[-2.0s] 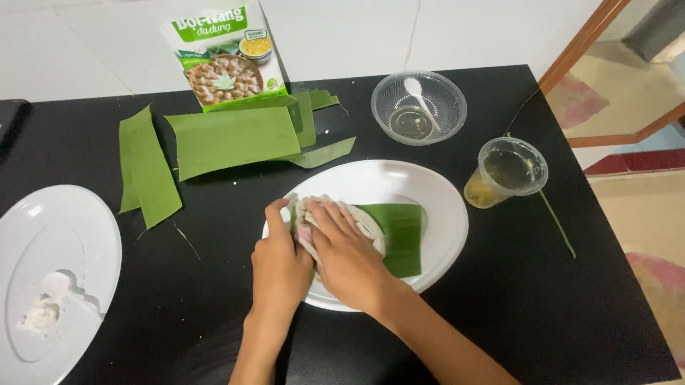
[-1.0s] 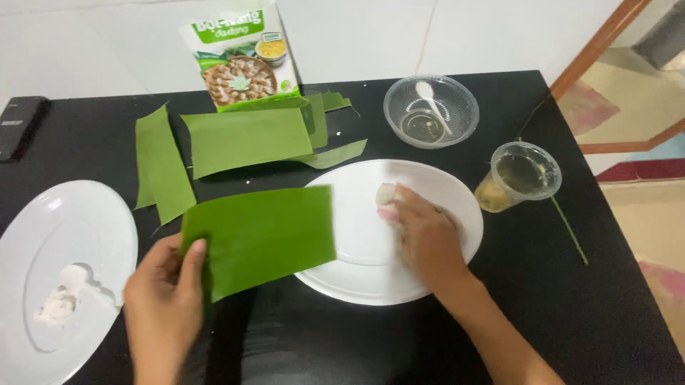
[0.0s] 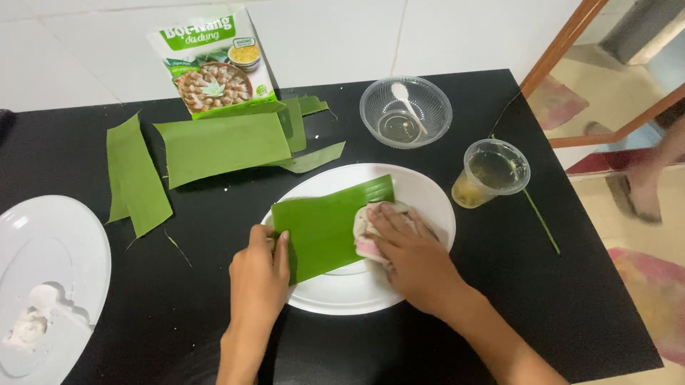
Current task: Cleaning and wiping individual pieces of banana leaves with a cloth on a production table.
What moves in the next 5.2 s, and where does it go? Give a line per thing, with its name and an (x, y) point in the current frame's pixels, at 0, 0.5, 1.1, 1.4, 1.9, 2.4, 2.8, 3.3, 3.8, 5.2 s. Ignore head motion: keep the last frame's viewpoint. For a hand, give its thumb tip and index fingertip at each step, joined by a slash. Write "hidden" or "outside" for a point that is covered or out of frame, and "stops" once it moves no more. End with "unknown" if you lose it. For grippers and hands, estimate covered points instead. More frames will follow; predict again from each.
grey and pink cloth: (383, 230) (391, 227) (434, 218) (335, 238) (349, 230) (382, 218) (357, 236) (360, 229) (367, 214) (363, 216)
rectangular banana leaf piece: (332, 227) (154, 256) (355, 237) (369, 221) (372, 219) (337, 245) (366, 225) (346, 242) (337, 250) (99, 172)
left hand: (284, 238)/(278, 241) (137, 254)/(126, 263) (326, 241)/(314, 219) (311, 268)/(309, 244) (326, 273)/(306, 233) (329, 273)/(303, 228) (328, 273)/(303, 229) (329, 278)/(294, 235) (296, 247)/(291, 254) (203, 172)/(206, 168)
right hand: (384, 263)/(362, 228) (385, 254)/(371, 219) (444, 238)/(434, 186) (328, 278)/(307, 237) (338, 267)/(317, 229) (354, 249)/(344, 221) (340, 257)/(331, 235) (356, 271)/(332, 229) (374, 247)/(346, 217) (376, 253)/(341, 215)

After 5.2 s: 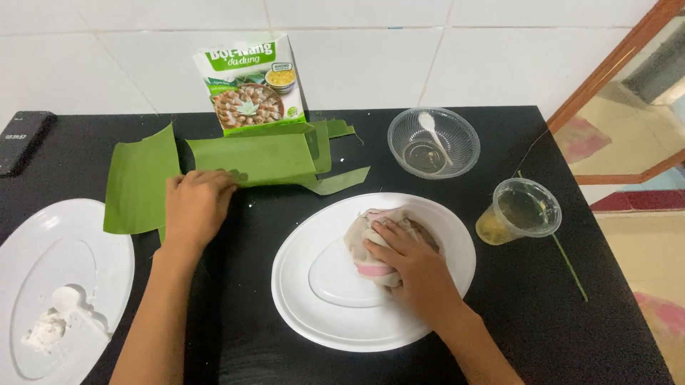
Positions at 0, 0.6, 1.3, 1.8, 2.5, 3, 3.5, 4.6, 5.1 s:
grey and pink cloth: (387, 244) (387, 241) (386, 260) (399, 247) (518, 235) (366, 258) (398, 247) (436, 230) (422, 235)
rectangular banana leaf piece: (253, 158) (248, 198) (392, 189) (288, 269) (359, 280) (413, 282) (359, 270) (294, 210) (361, 258)
left hand: (233, 188)/(235, 184) (219, 175)/(222, 168) (316, 234)/(327, 218) (204, 269)/(213, 260) (282, 271)/(289, 264) (322, 266)/(322, 277) (313, 252)/(312, 263) (269, 304)/(291, 289) (335, 285)/(324, 285)
right hand: (398, 283)/(366, 242) (376, 290)/(369, 238) (416, 248)/(386, 223) (395, 271)/(394, 247) (541, 229)/(549, 213) (333, 300)/(332, 254) (377, 286)/(365, 241) (444, 235)/(433, 225) (430, 263)/(427, 216)

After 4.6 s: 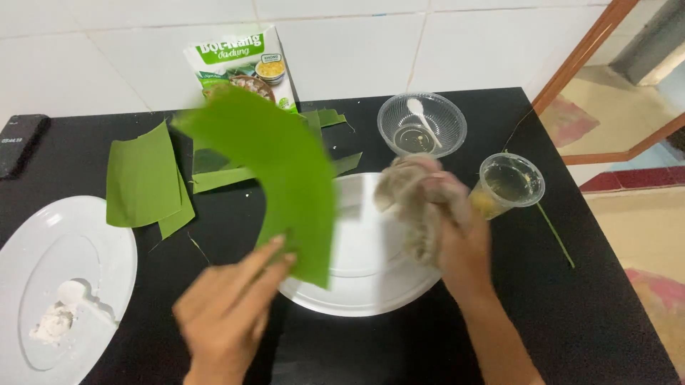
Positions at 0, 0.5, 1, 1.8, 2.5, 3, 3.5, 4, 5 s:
grey and pink cloth: (422, 203) (406, 204) (345, 231) (367, 229) (358, 235) (361, 239) (364, 239) (377, 237) (418, 232)
rectangular banana leaf piece: (280, 171) (350, 231) (390, 223) (374, 229) (386, 221) (387, 222) (388, 223) (383, 222) (360, 239)
left hand: (265, 273)/(286, 260) (329, 263)/(319, 263) (291, 257)/(305, 223) (315, 260)/(293, 207) (311, 254)/(311, 244) (313, 257)/(315, 234) (311, 256)/(314, 238) (315, 251)/(313, 225) (318, 250)/(310, 220)
right hand: (430, 208)/(419, 199) (414, 230)/(410, 186) (315, 270)/(320, 233) (364, 257)/(351, 221) (318, 278)/(315, 236) (324, 276)/(316, 243) (326, 279)/(318, 243) (338, 266)/(331, 233) (384, 259)/(378, 223)

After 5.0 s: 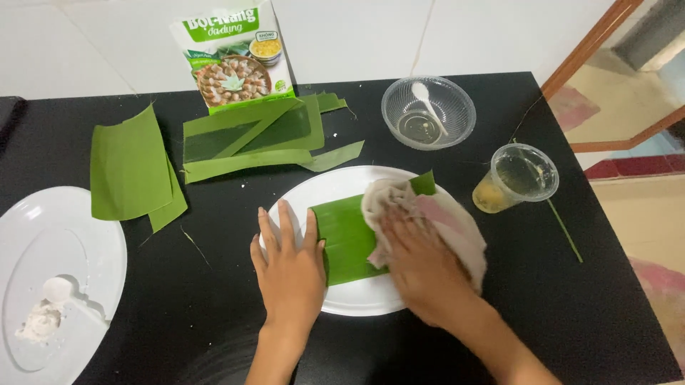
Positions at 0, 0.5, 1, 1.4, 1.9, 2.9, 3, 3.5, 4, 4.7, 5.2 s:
grey and pink cloth: (423, 227) (430, 227) (415, 231) (450, 231) (469, 230) (333, 209) (328, 204) (364, 205) (365, 193) (423, 171) (457, 195)
rectangular banana leaf piece: (362, 233) (356, 233) (340, 233) (352, 233) (347, 235) (326, 212) (340, 207) (324, 219) (323, 236) (307, 192) (261, 210)
white oval plate: (362, 241) (354, 245) (346, 245) (346, 243) (346, 246) (352, 245) (352, 245) (352, 245) (352, 245) (347, 254) (355, 250)
left hand: (318, 245)/(309, 214) (337, 255)/(329, 223) (321, 266)/(324, 227) (320, 266)/(322, 227) (304, 269)/(306, 229) (345, 255)/(322, 227) (337, 256)/(314, 234) (334, 266)/(308, 228) (327, 308)/(299, 254) (212, 232)/(220, 249) (277, 266)/(257, 244)
right hand: (388, 255)/(380, 217) (385, 256)/(378, 217) (360, 263)/(351, 227) (407, 255)/(399, 219) (442, 246)/(430, 216) (355, 208)/(342, 202) (338, 243)/(325, 221) (397, 236)/(380, 213) (400, 211)/(385, 193) (412, 188)/(421, 172) (504, 176)/(510, 157)

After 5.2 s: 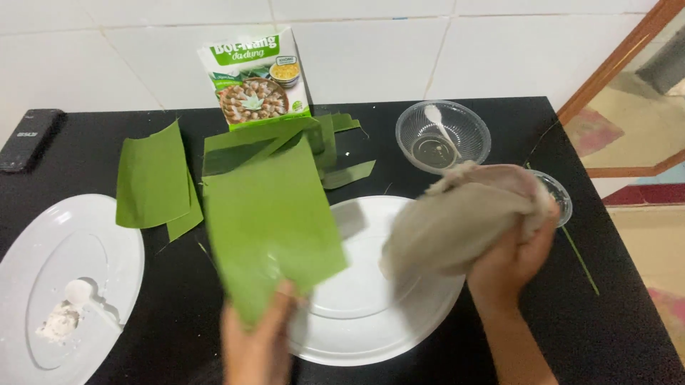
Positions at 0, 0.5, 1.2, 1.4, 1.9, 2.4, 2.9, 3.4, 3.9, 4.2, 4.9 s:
grey and pink cloth: (466, 222) (469, 226) (428, 243) (404, 252) (450, 242) (338, 250) (380, 255) (416, 250) (337, 242) (342, 244) (363, 241)
rectangular banana leaf piece: (273, 227) (343, 253) (331, 230) (304, 201) (306, 243) (324, 236) (328, 247) (339, 251) (348, 240) (349, 239) (337, 244)
right hand: (514, 206)/(521, 187) (520, 214)/(526, 194) (448, 205)/(430, 193) (417, 233)/(406, 220) (495, 202)/(483, 177) (340, 253)/(323, 229) (381, 281)/(356, 251) (434, 255)/(424, 253) (369, 256)/(357, 242) (343, 277)/(344, 255) (362, 249)/(358, 220)

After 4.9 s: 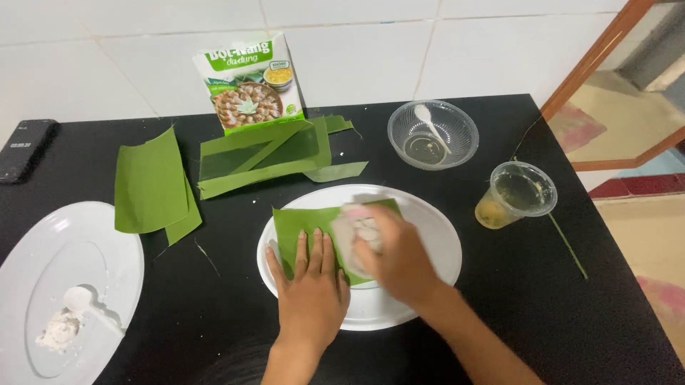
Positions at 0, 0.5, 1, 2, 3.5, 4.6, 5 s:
grey and pink cloth: (360, 235) (391, 236) (414, 224) (339, 254) (367, 235) stops
rectangular banana leaf piece: (334, 241) (337, 242) (327, 262) (367, 236) (149, 187) (140, 183) (140, 183)
narrow banana leaf strip: (263, 174) (263, 174) (263, 174) (263, 174) (263, 174) (268, 132) (230, 132)
left hand: (340, 274)/(325, 236) (339, 274)/(321, 238) (336, 338)/(315, 278) (317, 248)/(316, 235) (179, 202)/(176, 189) (247, 178)/(255, 176) (209, 172)/(202, 171)
right hand: (360, 243)/(354, 215) (379, 237)/(396, 239) (412, 239)/(411, 215) (343, 278)/(332, 258) (372, 255)/(362, 227) stops

